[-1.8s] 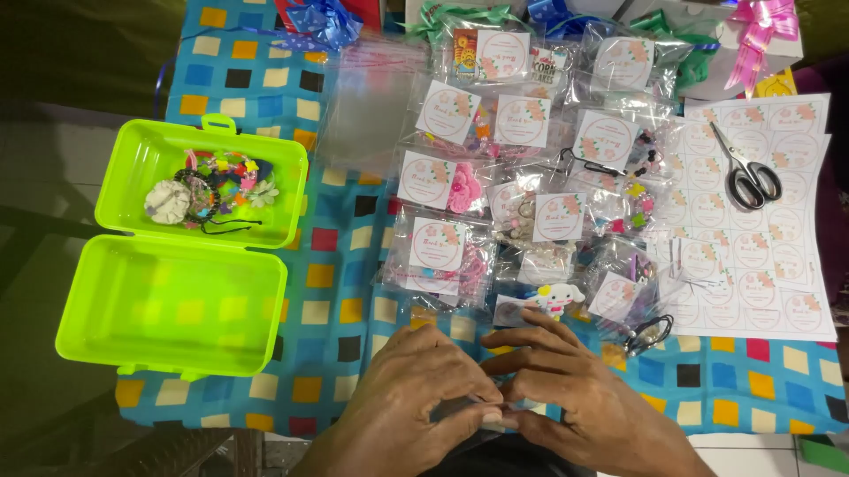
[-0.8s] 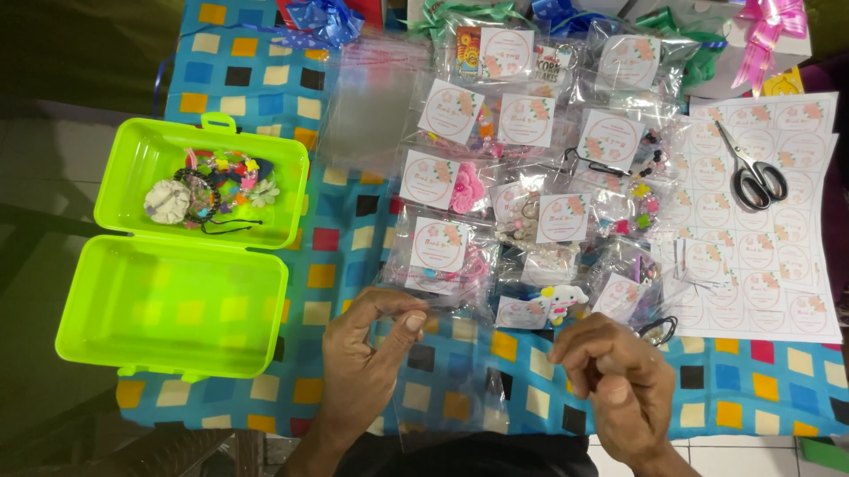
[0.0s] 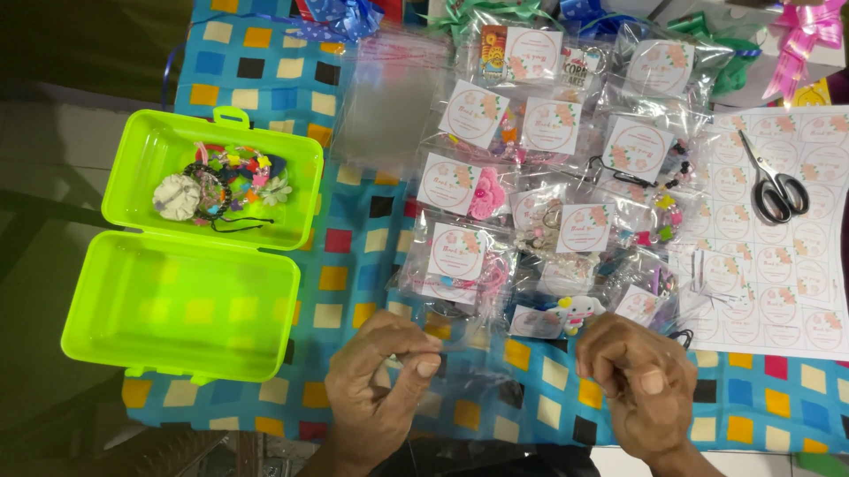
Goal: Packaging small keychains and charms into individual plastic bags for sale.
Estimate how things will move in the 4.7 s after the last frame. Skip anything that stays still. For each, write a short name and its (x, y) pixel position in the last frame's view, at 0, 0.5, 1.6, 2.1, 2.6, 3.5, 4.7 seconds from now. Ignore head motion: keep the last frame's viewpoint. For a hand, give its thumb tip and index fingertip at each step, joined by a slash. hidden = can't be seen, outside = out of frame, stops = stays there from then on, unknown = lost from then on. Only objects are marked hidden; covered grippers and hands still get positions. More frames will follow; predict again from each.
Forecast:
clear plastic bag: (471, 384) (397, 366) (397, 350) (400, 353) (433, 362) (497, 409) (477, 353)
colorful bead bracelet: (248, 168) (248, 168) (262, 174) (265, 191) (423, 362) (478, 405) (477, 367)
left hand: (433, 354)/(436, 349) (371, 343)/(372, 337) (385, 320)/(387, 323) (378, 341)/(389, 336) (423, 392)/(413, 386) (471, 442)/(480, 421) (459, 355)/(459, 346)
right hand: (642, 360)/(611, 394) (428, 311)/(420, 290) (280, 163)/(297, 176) (282, 175)/(276, 157) (523, 360)/(474, 337) outside/(499, 393) (714, 289)/(712, 255)

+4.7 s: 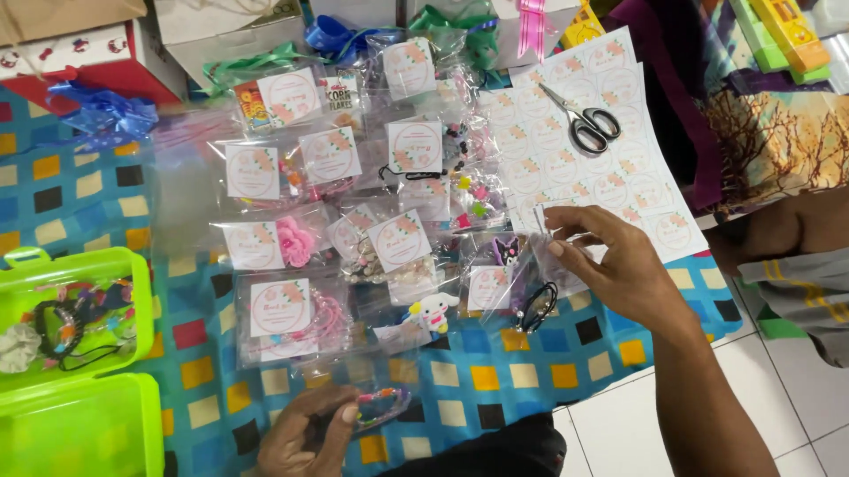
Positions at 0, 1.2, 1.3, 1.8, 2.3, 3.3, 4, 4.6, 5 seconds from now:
clear plastic bag: (371, 391) (382, 392) (380, 391) (377, 387) (377, 387) (388, 378) (392, 381) (396, 392) (388, 405)
floral thank-you card: (568, 220) (568, 220) (568, 220) (568, 220) (571, 217) (577, 211) (595, 195) (424, 334) (401, 396)
bagged black cord bracelet: (536, 306) (530, 338) (528, 342) (512, 298) (356, 135) stops
left hand: (351, 402)/(353, 391) (356, 401)/(356, 391) (356, 398)/(357, 388) (358, 399)/(363, 387) (357, 398)/(363, 385) (361, 397)/(362, 386) (364, 400)/(365, 390) (368, 412)/(367, 396) (368, 418)/(366, 402)
right hand: (553, 248)/(545, 216) (538, 339)/(536, 262) (539, 330)/(534, 282) (534, 288)/(527, 284) (378, 100)/(415, 63) (580, 224)/(566, 191) (615, 192)/(616, 183) (453, 325)/(457, 317) (417, 390)/(415, 385)

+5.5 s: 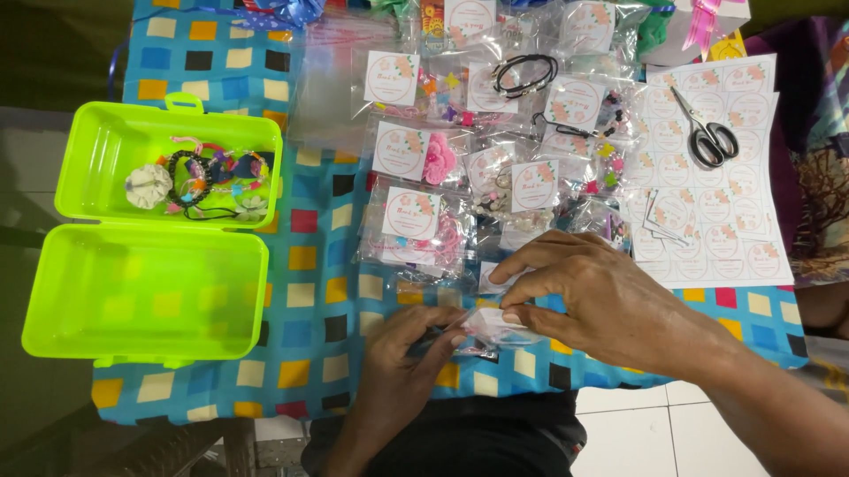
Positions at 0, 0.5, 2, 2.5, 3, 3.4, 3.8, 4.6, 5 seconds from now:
clear plastic bag: (488, 331) (488, 335) (469, 330) (474, 333) (486, 310) (483, 320) (485, 333) (495, 337) (495, 325)
colorful bead bracelet: (478, 344) (477, 350) hidden hidden (484, 330) (508, 324) (514, 337) (524, 335) (517, 329)
floral thank-you card: (491, 325) (490, 336) (466, 335) (468, 339) (474, 333) (476, 330) (481, 343) (492, 344) (489, 328)
left hand: (462, 332)/(465, 313) (458, 333)/(461, 313) (459, 337)/(450, 288) (450, 349)/(446, 326) (452, 323)/(457, 315) (440, 313)/(432, 287) (439, 326)/(436, 312) (491, 349)/(471, 311) (475, 332)/(463, 308)
right hand: (512, 313)/(502, 314) (514, 328)/(494, 323) (483, 325)/(481, 325) (530, 334)/(525, 319) (511, 326)/(500, 300) (529, 295)/(553, 280) (521, 323)/(522, 300) (540, 321)/(538, 312) (524, 326)/(537, 326)

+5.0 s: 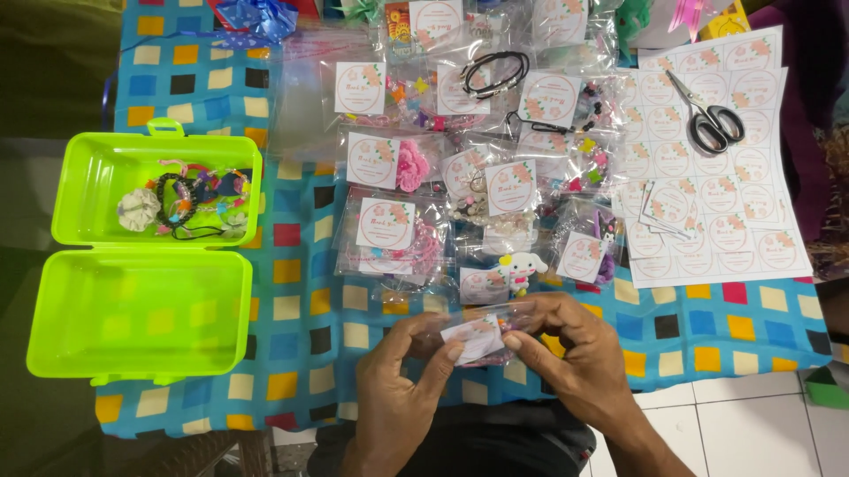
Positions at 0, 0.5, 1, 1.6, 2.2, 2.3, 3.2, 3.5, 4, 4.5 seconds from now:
clear plastic bag: (480, 335) (574, 199) (560, 177) (544, 164) (547, 160) (549, 163) (601, 175) (569, 151) (545, 150) (545, 203)
colorful bead bracelet: (503, 339) (594, 192) (581, 173) (568, 160) (569, 159) (572, 161) (626, 179) (595, 152) (568, 149) hidden
floral thank-you card: (472, 339) (561, 199) (548, 177) (532, 163) (534, 160) (536, 163) (588, 175) (557, 149) (534, 149) (535, 202)
left hand: (457, 344)/(447, 320) (440, 346)/(440, 328) (442, 343)/(446, 327) (445, 344)/(451, 329) (449, 343)/(454, 330) stops
right hand: (512, 336)/(526, 335) (597, 203)/(609, 195) (582, 184)/(601, 167) (562, 171)/(594, 129) (564, 167)/(597, 127) (577, 168)/(611, 128) (644, 171)/(680, 145) (610, 144)/(639, 120) (578, 146)/(601, 124) (537, 212)/(538, 193)

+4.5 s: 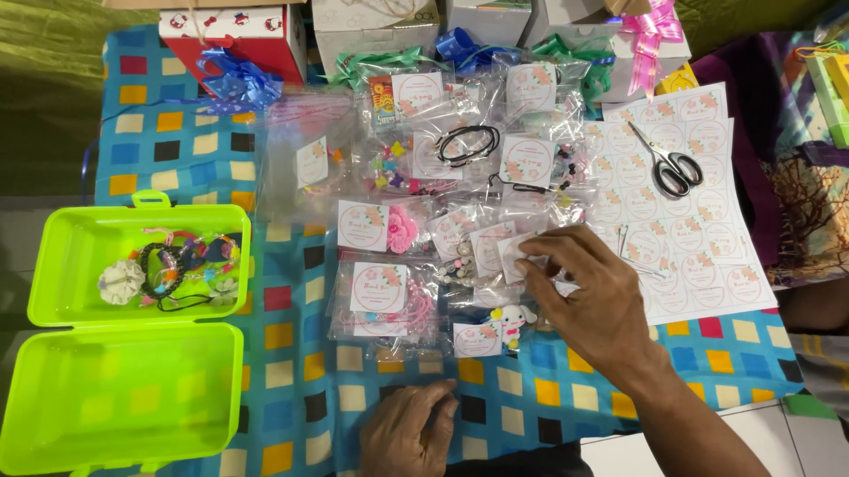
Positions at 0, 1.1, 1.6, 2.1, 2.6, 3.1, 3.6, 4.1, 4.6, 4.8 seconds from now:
clear plastic bag: (531, 257) (533, 261) (533, 261) (530, 262) (523, 304) (486, 406) (481, 390) stops
colorful bead bracelet: hidden (555, 255) (555, 255) (539, 303) (521, 358) (501, 421) (483, 407) (485, 413) stops
floral thank-you card: (521, 257) (524, 261) (524, 261) (520, 262) (519, 309) (485, 404) (475, 393) stops
left hand: (450, 400)/(452, 386) (445, 400)/(448, 376) (434, 392)/(437, 372) (434, 392)/(434, 374) (432, 408)/(433, 387) (477, 414)/(463, 386) (460, 406)/(450, 378) stops
right hand: (524, 267)/(524, 249) (485, 399)/(482, 387) (492, 378)/(492, 367) (528, 251)/(529, 197) (549, 303)/(551, 294) (514, 389)/(504, 379) (533, 232)/(536, 213) (530, 233)/(533, 214) (538, 212)/(533, 193) (537, 212)/(532, 193)

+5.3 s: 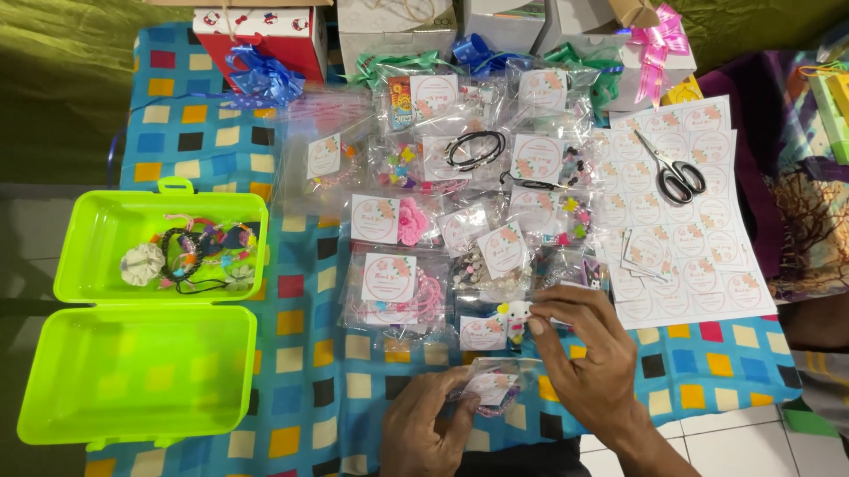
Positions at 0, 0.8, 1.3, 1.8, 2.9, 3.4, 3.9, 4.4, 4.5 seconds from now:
clear plastic bag: (494, 386) (471, 366) (455, 374) (483, 289) (480, 243) stops
colorful bead bracelet: (492, 404) (487, 383) (468, 396) (507, 294) (501, 250) stops
floral thank-you card: (488, 388) (470, 367) (453, 380) (471, 289) (472, 242) stops
left hand: (474, 395)/(469, 369) (463, 388)/(438, 334) (443, 386)/(426, 357) (417, 365)/(400, 325) (385, 257)/(341, 210) (381, 258)/(358, 220) (300, 183)/(301, 125) (328, 152)/(314, 149) (313, 139)/(308, 143)
right hand: (533, 320)/(532, 310) (487, 359)/(489, 341) (483, 391)/(482, 340) (509, 310)/(512, 295) (491, 285)/(499, 252) (474, 289)/(473, 258) (493, 341)/(485, 320) (546, 341)/(535, 327) (540, 346)/(530, 328)

